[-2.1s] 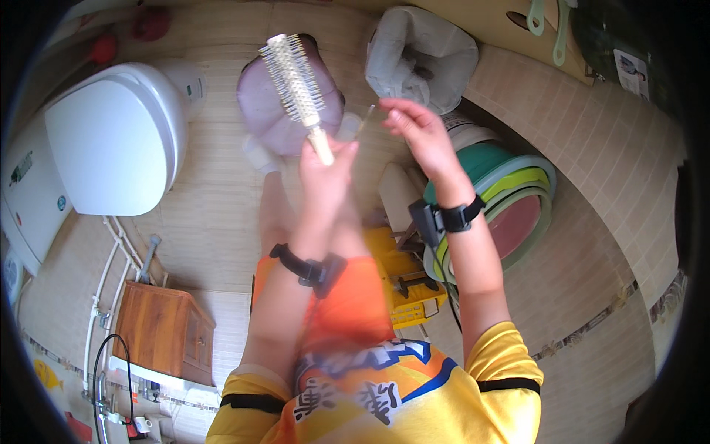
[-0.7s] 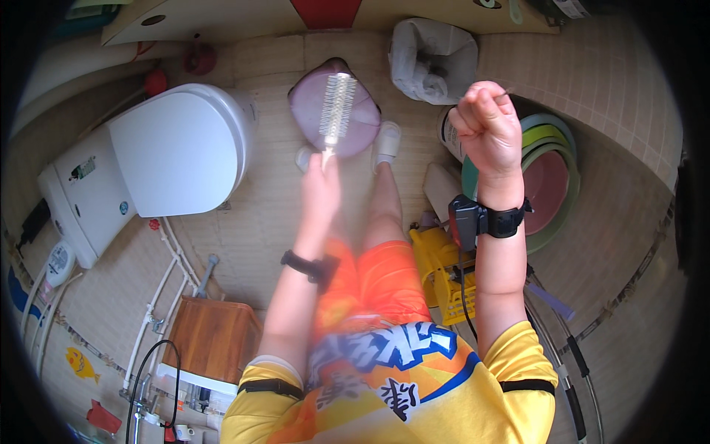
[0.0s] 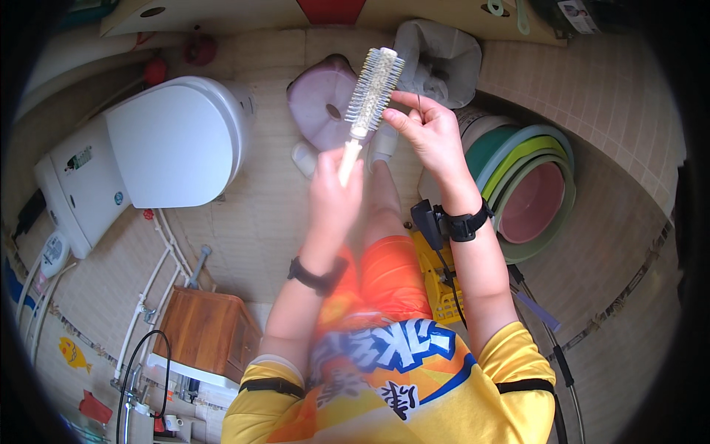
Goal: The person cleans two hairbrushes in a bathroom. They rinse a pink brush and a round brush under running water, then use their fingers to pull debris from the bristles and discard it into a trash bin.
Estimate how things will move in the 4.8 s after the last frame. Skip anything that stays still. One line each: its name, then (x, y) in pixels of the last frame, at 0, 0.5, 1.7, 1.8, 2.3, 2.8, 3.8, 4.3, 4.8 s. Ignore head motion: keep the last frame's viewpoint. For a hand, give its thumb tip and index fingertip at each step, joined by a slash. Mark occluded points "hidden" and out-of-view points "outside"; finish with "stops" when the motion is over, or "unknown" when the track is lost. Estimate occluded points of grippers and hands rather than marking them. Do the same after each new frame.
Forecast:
white round hairbrush: (368, 108) (372, 111) (320, 130) (326, 125) (355, 117) (378, 105) (380, 102) (378, 105) (369, 107)
thin metal hairpin: (419, 105) (449, 107) hidden hidden hidden hidden (395, 114) (391, 112) (387, 111)
left hand: (358, 162)/(343, 153) (358, 162)/(346, 154) (323, 166)/(315, 167) (329, 164)/(320, 164) (355, 159)/(347, 154) (374, 153)/(368, 148) (348, 171)/(331, 153) (349, 177)/(333, 158) (342, 178)/(325, 160)
right hand: (386, 115)/(391, 102) (421, 115)/(415, 115) (469, 72)/(475, 71) (467, 73)/(474, 73) (484, 68)/(479, 67) (505, 87)/(503, 81) (400, 126)/(411, 126) (399, 122)/(404, 119) (395, 118)/(404, 119)

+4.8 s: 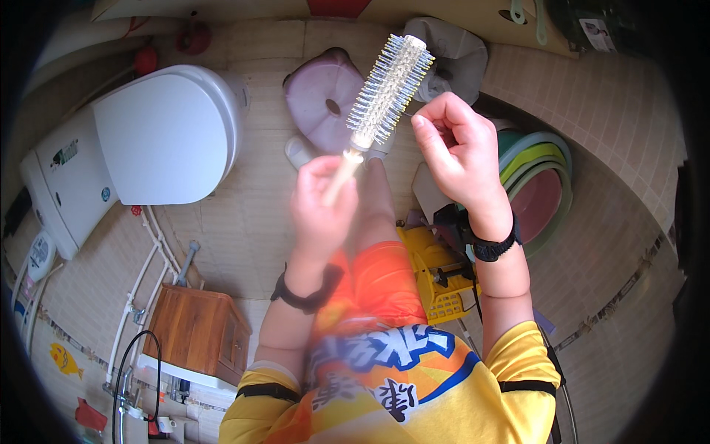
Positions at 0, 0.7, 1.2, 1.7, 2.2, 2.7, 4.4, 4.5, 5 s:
white round hairbrush: (383, 107) (377, 108) (372, 109) (373, 109) (382, 114) (378, 124) (383, 136) (385, 137) (386, 143)
thin metal hairpin: (407, 114) (398, 112) (425, 91) (407, 104) (418, 104) (408, 112) (413, 125) (406, 126) (416, 129)
left hand: (350, 181)/(334, 161) (341, 182)/(327, 160) (336, 179)/(325, 159) (337, 178)/(333, 163) (341, 184)/(344, 167) (341, 186)/(341, 179) (334, 197)/(340, 193) (337, 196)/(343, 194) (345, 199)/(349, 197)
right hand: (416, 123)/(425, 124) (403, 120)/(413, 124) (436, 102)/(439, 107) (414, 115)/(424, 118) (428, 116)/(438, 119) (417, 119)/(426, 125) (424, 126)/(440, 132) (424, 128)/(438, 132) (426, 132)/(436, 141)

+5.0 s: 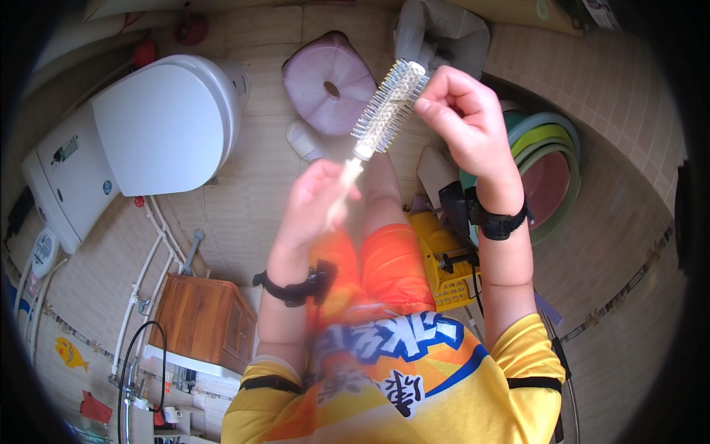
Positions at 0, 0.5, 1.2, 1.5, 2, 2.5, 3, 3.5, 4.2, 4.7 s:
white round hairbrush: (382, 120) (379, 119) (374, 134) (376, 133) (378, 129) (377, 130) (375, 129) (374, 127) (357, 110) (360, 100)
thin metal hairpin: (408, 101) (443, 84) (424, 89) (431, 88) (420, 89) (426, 89) (423, 88) (405, 90) (482, 56) (492, 60)
left hand: (340, 179)/(344, 177) (335, 179)/(340, 177) (326, 185)/(330, 186) stops
right hand: (420, 104)/(430, 113) (451, 87)/(455, 91) (437, 95)/(445, 96) (441, 87)/(450, 92) (431, 90)/(447, 95) (439, 94)/(451, 96) (438, 92)/(454, 100) (418, 95)/(429, 100) (490, 68)/(485, 63) (395, 104)/(420, 40)

